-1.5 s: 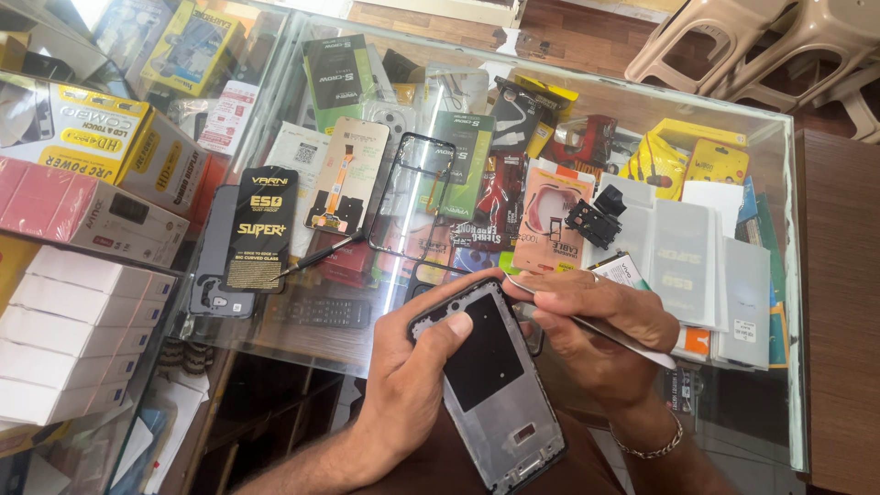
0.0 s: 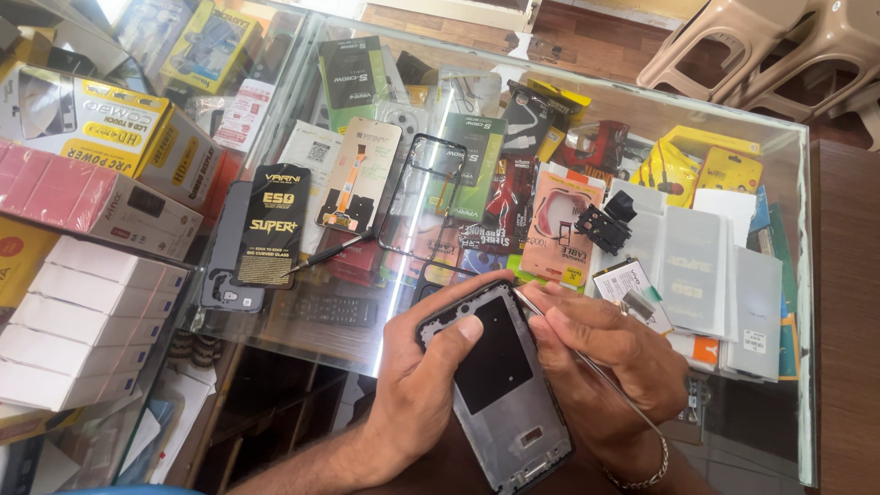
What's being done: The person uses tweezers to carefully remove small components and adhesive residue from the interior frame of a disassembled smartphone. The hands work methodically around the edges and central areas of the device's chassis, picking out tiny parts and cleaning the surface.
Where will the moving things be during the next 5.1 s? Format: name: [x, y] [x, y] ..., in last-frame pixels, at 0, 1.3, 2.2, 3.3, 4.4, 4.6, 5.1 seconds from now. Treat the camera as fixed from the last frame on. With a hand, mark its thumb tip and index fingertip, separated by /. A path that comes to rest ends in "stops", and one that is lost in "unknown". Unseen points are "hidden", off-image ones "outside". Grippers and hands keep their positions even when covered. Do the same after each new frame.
silver and black smartphone chassis: [495, 388] [498, 389] [489, 361] [499, 321] [522, 321] [526, 320] [542, 370]
curved metal tweezers: [588, 364] [648, 337] [744, 389] [677, 348] [633, 341] [636, 332] [631, 287]
left hand: [471, 324]/[505, 284] [471, 326]/[508, 281] [443, 292]/[478, 239] [427, 261]/[449, 203] [455, 235]/[458, 230] [454, 231]/[455, 239] [509, 282]/[583, 357]
right hand: [534, 321]/[553, 316] [609, 316]/[624, 296] [687, 383]/[666, 355] [664, 311]/[608, 319] [575, 340]/[567, 331] [582, 334]/[574, 328] [592, 315]/[585, 324]

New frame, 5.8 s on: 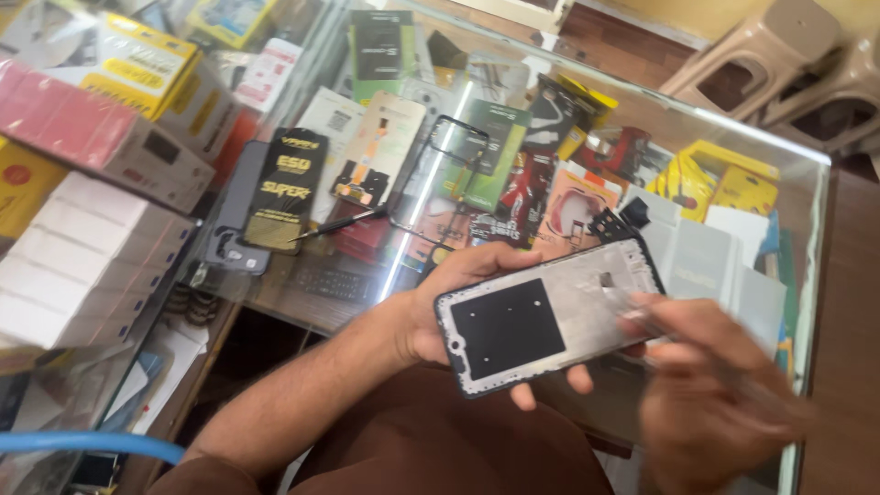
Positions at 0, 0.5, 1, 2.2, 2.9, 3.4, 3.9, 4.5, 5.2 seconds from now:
silver and black smartphone chassis: [550, 316] [541, 361] [547, 349] [503, 302] [462, 269] [455, 260] [467, 264] [518, 323] [532, 349]
curved metal tweezers: [708, 360] [562, 405] [560, 384] [666, 382] [663, 474] [707, 484] outside [685, 376] [554, 395]
left hand: [532, 248]/[589, 299] [519, 308]/[565, 338] [521, 300]/[568, 327] [472, 256]/[552, 272] [424, 232]/[502, 230] [414, 223]/[493, 214] [428, 226]/[508, 228] [498, 269]/[570, 296] [513, 297]/[557, 330]
right hand: [633, 340]/[646, 327] [536, 385]/[539, 361] [540, 381]/[546, 355] [631, 376]/[639, 363] [574, 484]/[551, 458] outside/[578, 481] outside [835, 382]/[675, 350] [514, 366]/[526, 357]

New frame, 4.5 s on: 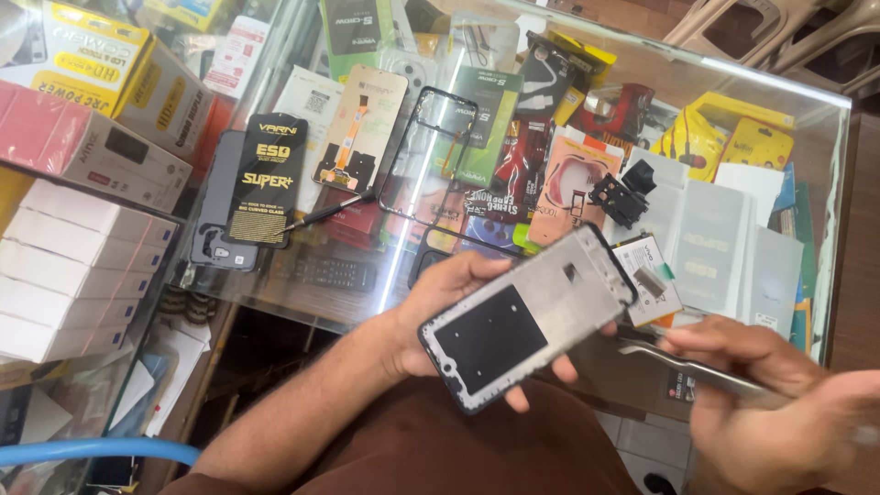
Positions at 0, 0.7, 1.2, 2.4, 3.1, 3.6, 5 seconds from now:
silver and black smartphone chassis: [528, 318] [543, 344] [548, 341] [546, 341] [551, 338] [549, 355] [530, 363]
curved metal tweezers: [708, 374] [567, 399] [562, 396] [586, 392] [578, 395] [579, 382] [591, 396]
left hand: [506, 260]/[584, 289] [522, 288]/[570, 324] [524, 286]/[571, 322] [514, 287]/[573, 317] [527, 281]/[579, 315] [535, 299]/[572, 353] [523, 291]/[571, 355]
right hand: [879, 384]/[696, 345] [524, 366]/[537, 359] [522, 363]/[536, 360] [554, 358]/[565, 352] [546, 360]/[558, 358] [565, 359]/[572, 358] [553, 373]/[566, 368]

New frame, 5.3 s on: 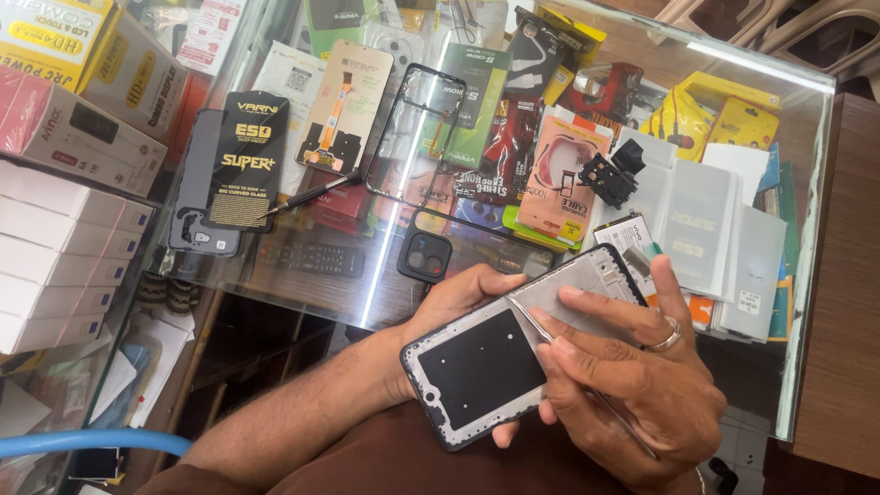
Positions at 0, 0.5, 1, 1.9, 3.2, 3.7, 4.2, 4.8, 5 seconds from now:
silver and black smartphone chassis: [523, 348] [525, 350] [526, 352] [522, 357] stops
curved metal tweezers: [584, 380] [597, 380] [606, 381] [625, 383] [659, 386] [656, 383] [651, 386] [677, 373] [683, 371]
left hand: [514, 273]/[563, 339] [515, 279]/[568, 342] [518, 281]/[571, 341] [515, 285]/[568, 347] [522, 294]/[584, 363] [518, 295]/[582, 359] [521, 296]/[596, 352] [523, 296]/[584, 366] [520, 295]/[593, 360]
right hand: [545, 357]/[560, 352] [561, 346]/[574, 347] [569, 349]/[583, 347] [576, 348]/[592, 343] [604, 358]/[628, 342] [613, 348]/[629, 346] [602, 362]/[621, 354] [634, 345]/[661, 334] [644, 338]/[674, 337]

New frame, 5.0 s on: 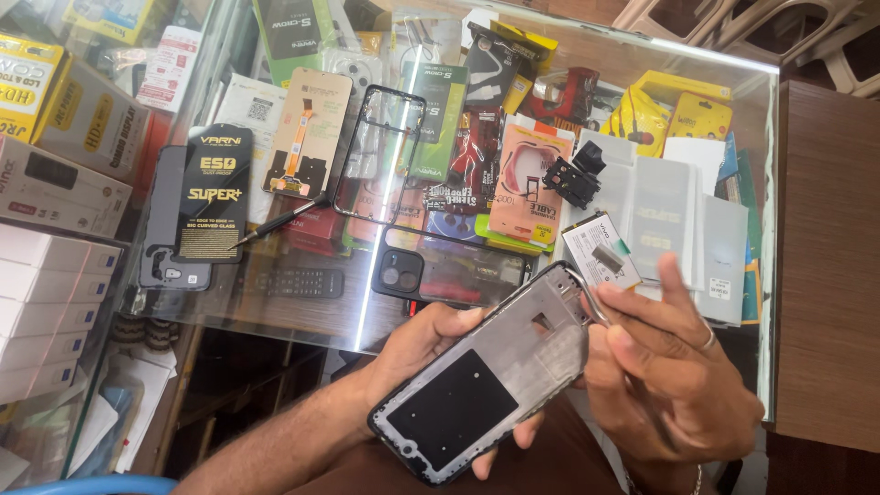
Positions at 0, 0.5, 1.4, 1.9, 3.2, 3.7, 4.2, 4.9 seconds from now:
silver and black smartphone chassis: [485, 373] [480, 336] [491, 347] [489, 359] [455, 335] [470, 344] [469, 350] [474, 361]
curved metal tweezers: [630, 366] [762, 347] [638, 319] [594, 325] hidden [588, 310] [602, 258] [507, 274]
left hand: [478, 305]/[552, 362] [443, 252]/[567, 274] [468, 256]/[571, 312] [466, 281]/[552, 310] [422, 253]/[516, 262] [459, 266]/[533, 313] [461, 280]/[539, 312] [468, 279]/[518, 338]
right hand: [594, 337]/[617, 334] [738, 335]/[754, 323] [601, 291]/[624, 271] [553, 297]/[569, 298] [576, 464]/[546, 437] [529, 289]/[540, 268] [545, 215]/[554, 222] [461, 279]/[465, 268]

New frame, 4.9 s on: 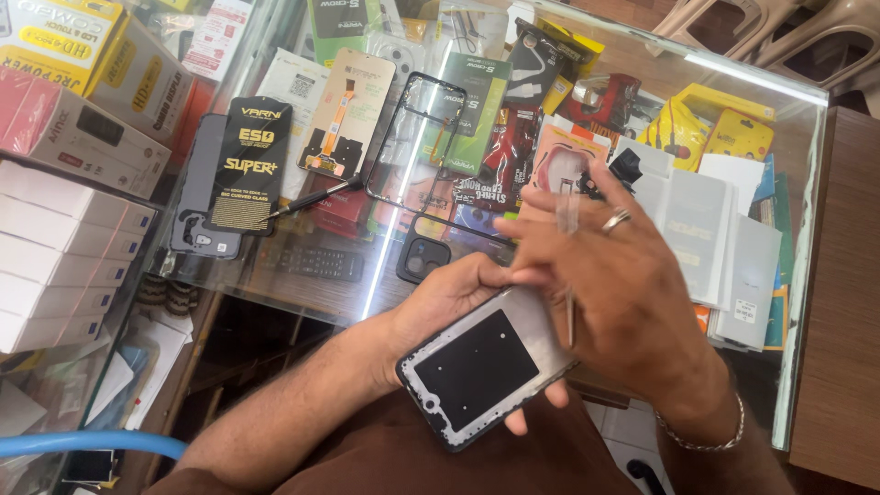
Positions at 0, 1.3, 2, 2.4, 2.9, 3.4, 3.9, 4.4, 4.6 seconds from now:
silver and black smartphone chassis: [514, 353] [538, 405] [538, 411] [538, 413] [534, 411] [536, 409] [539, 412] [520, 410] [518, 391]
curved metal tweezers: [568, 268] [621, 351] [608, 360] [600, 365] [585, 363] [546, 365] [543, 369] [563, 359] [548, 351]
left hand: [514, 272]/[563, 336] [546, 321]/[602, 395] [548, 333]/[606, 408] [548, 339]/[607, 411] [548, 340]/[598, 407] [554, 331]/[600, 393] [553, 327]/[602, 391] [543, 317]/[595, 396] [542, 309]/[599, 380]
right hand: [520, 269]/[523, 258] [614, 342]/[610, 333] [614, 356]/[600, 347] [605, 369]/[592, 353] [596, 374]/[577, 347] [571, 392]/[540, 362] [570, 392]/[539, 367] [583, 374]/[557, 354] [557, 364]/[537, 354]

